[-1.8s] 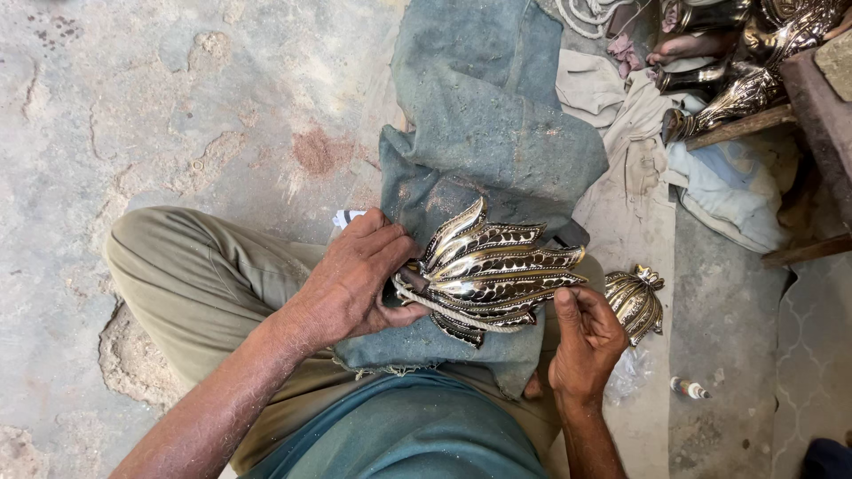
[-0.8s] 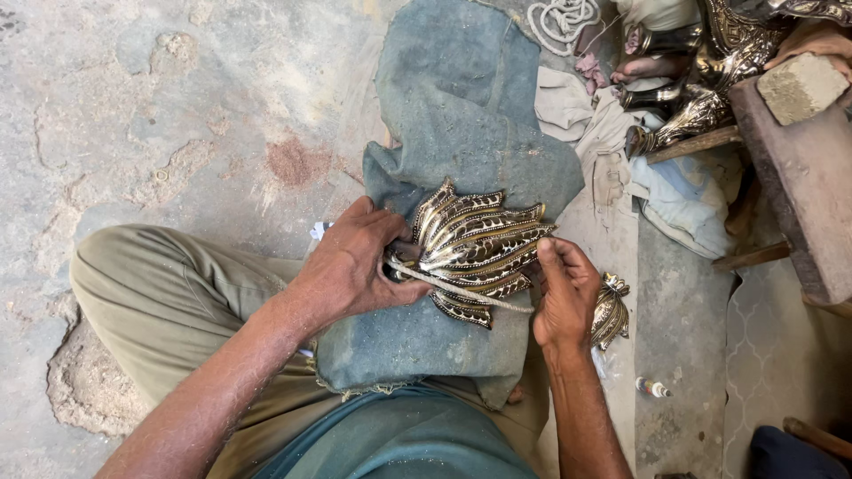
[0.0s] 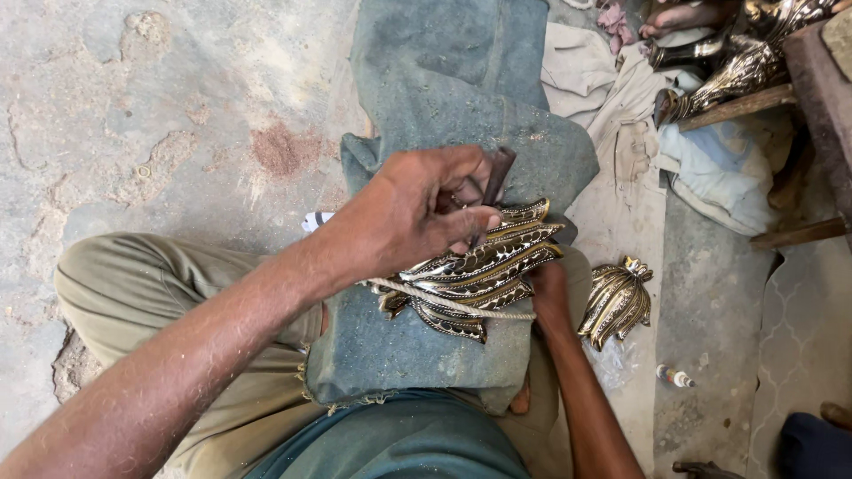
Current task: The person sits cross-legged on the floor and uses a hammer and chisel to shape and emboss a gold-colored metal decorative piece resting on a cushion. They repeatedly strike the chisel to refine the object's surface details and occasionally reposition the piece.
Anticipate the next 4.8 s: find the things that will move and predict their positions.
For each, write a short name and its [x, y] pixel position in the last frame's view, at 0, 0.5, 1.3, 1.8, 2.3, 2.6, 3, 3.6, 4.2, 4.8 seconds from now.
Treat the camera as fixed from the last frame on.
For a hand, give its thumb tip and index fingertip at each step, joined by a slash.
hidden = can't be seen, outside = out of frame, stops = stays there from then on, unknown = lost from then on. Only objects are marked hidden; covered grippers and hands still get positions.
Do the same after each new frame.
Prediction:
small dark metal chisel: [493, 189] [565, 201] [592, 236] [587, 239] [591, 248] [588, 246] [592, 239] [584, 230] [581, 223] [567, 214]
wooden stick mallet: hidden [610, 317] [717, 302] [705, 323] [703, 303] [652, 286] [653, 287] [655, 287] [693, 270] [716, 247]
left hand: [490, 224]/[483, 213] [522, 221]/[567, 203] [559, 224]/[624, 213] [549, 251]/[614, 228] [549, 252]/[605, 239] [543, 255]/[611, 234] [545, 258]/[598, 234] [543, 251]/[596, 222] [550, 245]/[608, 211] [517, 231]/[570, 188]
right hand: [522, 260]/[534, 232] [595, 338]/[600, 302] [621, 328]/[652, 310] [620, 320]/[651, 309] [614, 330]/[639, 310] [614, 337]/[629, 318] [627, 338]/[642, 324] [637, 330]/[650, 311] [632, 323]/[647, 299] [640, 310]/[653, 272]

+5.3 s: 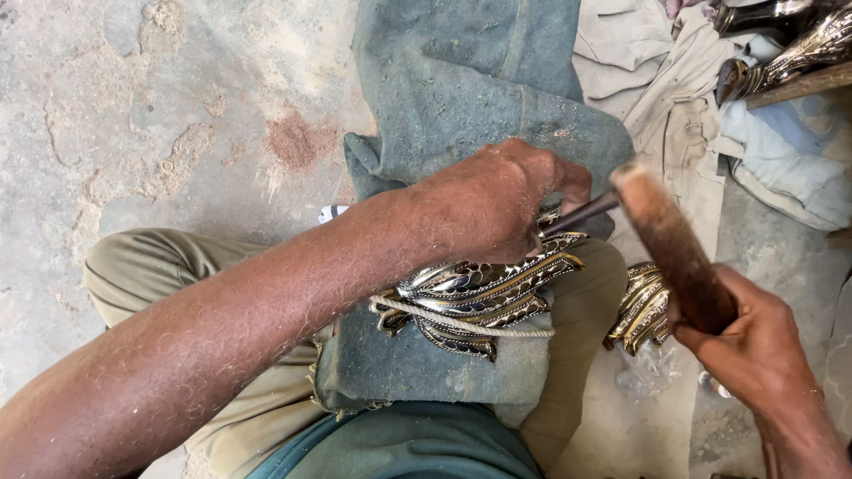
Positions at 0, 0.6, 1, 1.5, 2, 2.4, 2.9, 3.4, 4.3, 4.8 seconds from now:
small dark metal chisel: [578, 216] [556, 221] [556, 227] [552, 234] [551, 247] [553, 249] [552, 265] [550, 285] [541, 297] [541, 298]
wooden stick mallet: [672, 250] [709, 223] [758, 212] [665, 255] [698, 268] [660, 274] [730, 315] [720, 318] [655, 330] [718, 363]
left hand: [531, 251]/[577, 204] [520, 256]/[557, 201] [516, 258]/[561, 196] [512, 246]/[564, 195] [517, 251]/[564, 225] [515, 242]/[567, 221] [523, 249]/[573, 238] [514, 262]/[585, 262] [513, 288]/[543, 289] [503, 284]/[536, 286]
right hand: [666, 334]/[672, 306] [685, 314]/[683, 277] [686, 297]/[703, 246] [677, 342]/[675, 313] [665, 342]/[681, 311] [639, 347]/[650, 319] [635, 338]/[656, 322] [623, 344]/[632, 340] [614, 352]/[632, 339] [605, 341]/[619, 347]

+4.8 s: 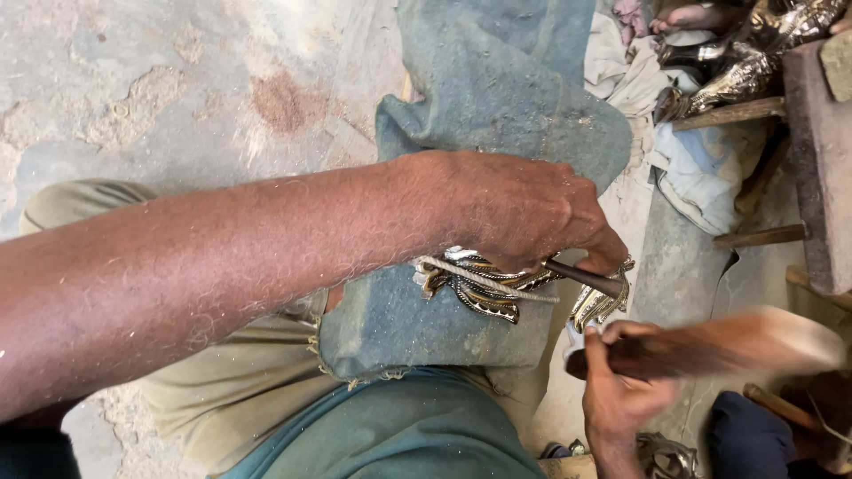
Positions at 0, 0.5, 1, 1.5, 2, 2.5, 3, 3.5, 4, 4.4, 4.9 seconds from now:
small dark metal chisel: [582, 277] [580, 281] [567, 271] [573, 260] [573, 224] [573, 225] [558, 165] [504, 191] [504, 195] [466, 127] [556, 224]
wooden stick mallet: [706, 350] [671, 336] [641, 327] [750, 350] [748, 365] [759, 326] [729, 368] [705, 270] [701, 211] [700, 335] [656, 352]
left hand: [539, 260]/[576, 265] [538, 259]/[576, 267] [545, 252]/[607, 269] [530, 257]/[591, 254] [531, 241]/[600, 189] [528, 244]/[582, 217] [540, 209]/[578, 157] [502, 230]/[495, 196] [500, 233]/[507, 179] [479, 181]/[470, 138] [546, 248]/[580, 215]
right hand: [597, 329]/[615, 335] [594, 340]/[610, 337] [591, 348]/[613, 343] [643, 339]/[666, 343] [677, 341]/[733, 353] [690, 316]/[726, 303] [649, 341]/[708, 335] [594, 320]/[632, 292] [667, 282]/[672, 249] [623, 314]/[673, 317] [585, 320]/[619, 315]

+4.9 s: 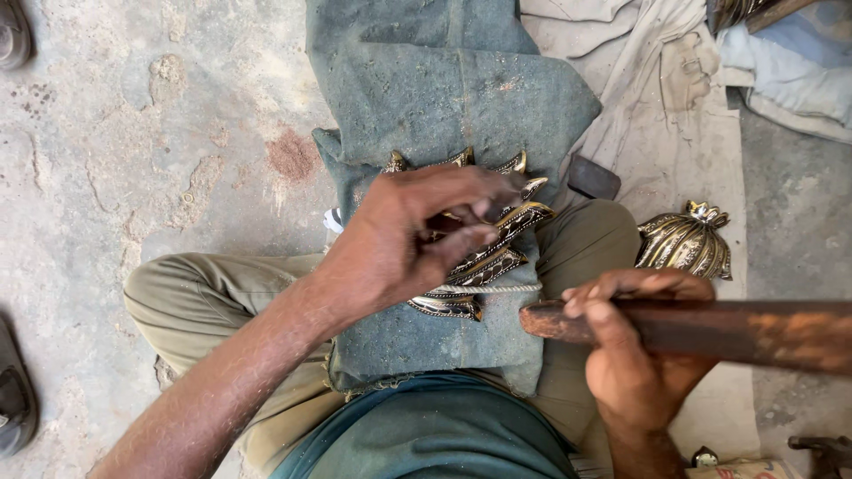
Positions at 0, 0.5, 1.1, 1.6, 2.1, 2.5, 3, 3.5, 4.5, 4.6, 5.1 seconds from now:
small dark metal chisel: [493, 210] [565, 228] [570, 215] [571, 244] [567, 246] [567, 258] [471, 316] [474, 283] [573, 278] stops
wooden stick mallet: [712, 330] [725, 303] [715, 310] [709, 286] [737, 327] [641, 282] [652, 256] [626, 262] [623, 278] [691, 294] [606, 288]
left hand: [492, 239]/[515, 191] [525, 248]/[562, 200] [507, 230]/[574, 197] [522, 269]/[576, 228] [527, 267]/[566, 231] [531, 271]/[581, 234] [416, 339]/[466, 298] [453, 296]/[486, 266] [544, 260]/[589, 259] [536, 260]/[577, 256] [539, 257]/[581, 250]
right hand: [600, 304]/[645, 290] [618, 317]/[672, 266] [690, 282]/[736, 277] [641, 291]/[685, 271] [662, 314]/[688, 315] [635, 336]/[665, 316] [576, 310]/[585, 284] [563, 306]/[574, 269] [603, 326]/[619, 313] [598, 324]/[615, 315] [593, 328]/[609, 314]

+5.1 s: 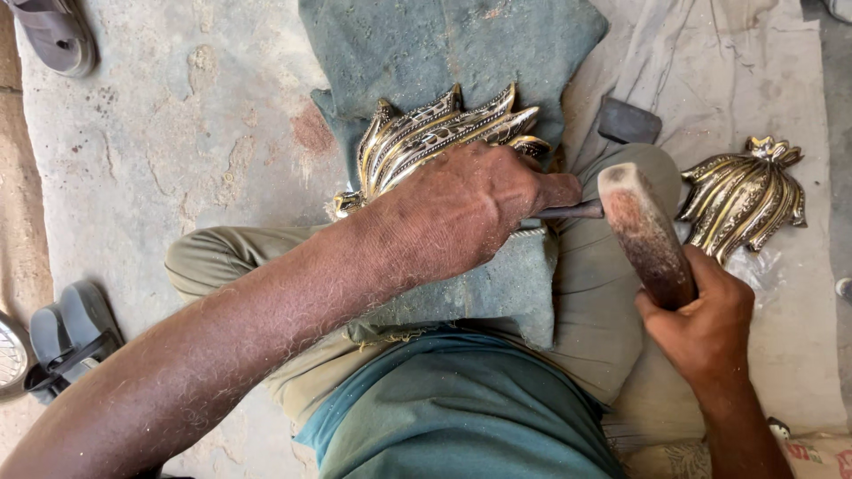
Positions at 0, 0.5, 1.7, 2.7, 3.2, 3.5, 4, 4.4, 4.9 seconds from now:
small dark metal chisel: [568, 212] [554, 214] [546, 234] [532, 230] [527, 237] [527, 235] [314, 135] [275, 214] [413, 36]
wooden stick mallet: [646, 237] [676, 231] [722, 286] [743, 299] [654, 275] [745, 302] [742, 264] [672, 234] [679, 246]
left hand: [525, 193]/[577, 182] [513, 196]/[573, 189] [506, 211]/[570, 220] [489, 246]/[556, 217] [498, 244]/[556, 211] [493, 252]/[550, 213] [351, 158]/[341, 124] [261, 231]/[271, 209] [411, 88]/[410, 57]
right hand: [632, 283]/[649, 267] [631, 289]/[650, 275] [630, 306]/[645, 293] [622, 317]/[643, 315] [622, 318]/[642, 305] [634, 312]/[655, 312] [653, 266]/[675, 266] [626, 236]/[648, 226] [636, 240]/[660, 231]

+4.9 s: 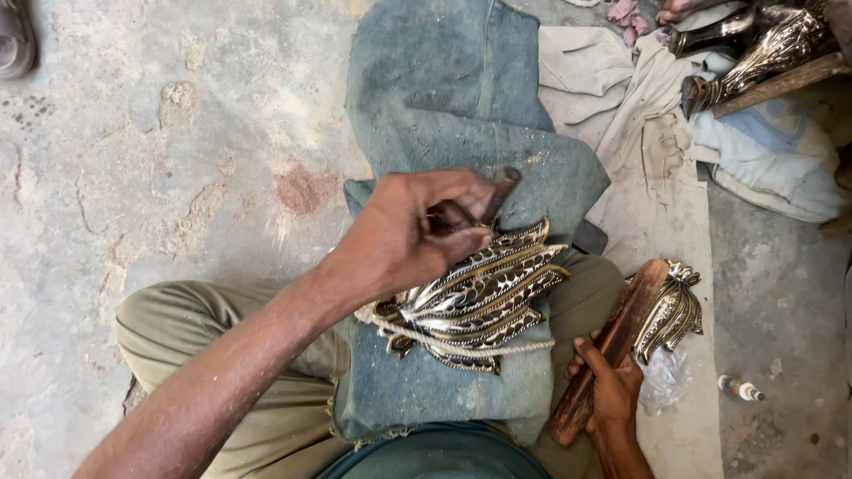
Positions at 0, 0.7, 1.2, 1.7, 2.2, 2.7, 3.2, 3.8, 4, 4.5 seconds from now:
small dark metal chisel: [498, 200] [566, 213] [577, 242] [578, 242] [575, 251] [573, 253] [570, 258] [557, 237] [556, 231] [549, 212]
wooden stick mallet: [610, 351] [728, 327] [729, 331] [739, 298] [662, 305] [723, 312] [730, 322] [730, 299] [695, 273] [699, 228]
left hand: [487, 236]/[493, 214] [529, 240]/[561, 215] [536, 256]/[586, 232] [537, 259]/[585, 235] [534, 269]/[578, 251] [529, 271]/[576, 255] [525, 268]/[590, 249] [517, 259]/[562, 241] [518, 257]/[558, 235] [505, 242]/[552, 187]
right hand: [580, 342]/[595, 336] [643, 358]/[680, 311] [641, 349]/[672, 326] [649, 344]/[671, 314] [638, 344]/[654, 323] [632, 320]/[659, 308] [634, 335]/[651, 323] [642, 337]/[670, 317] [651, 332]/[670, 306] [650, 299]/[664, 262]

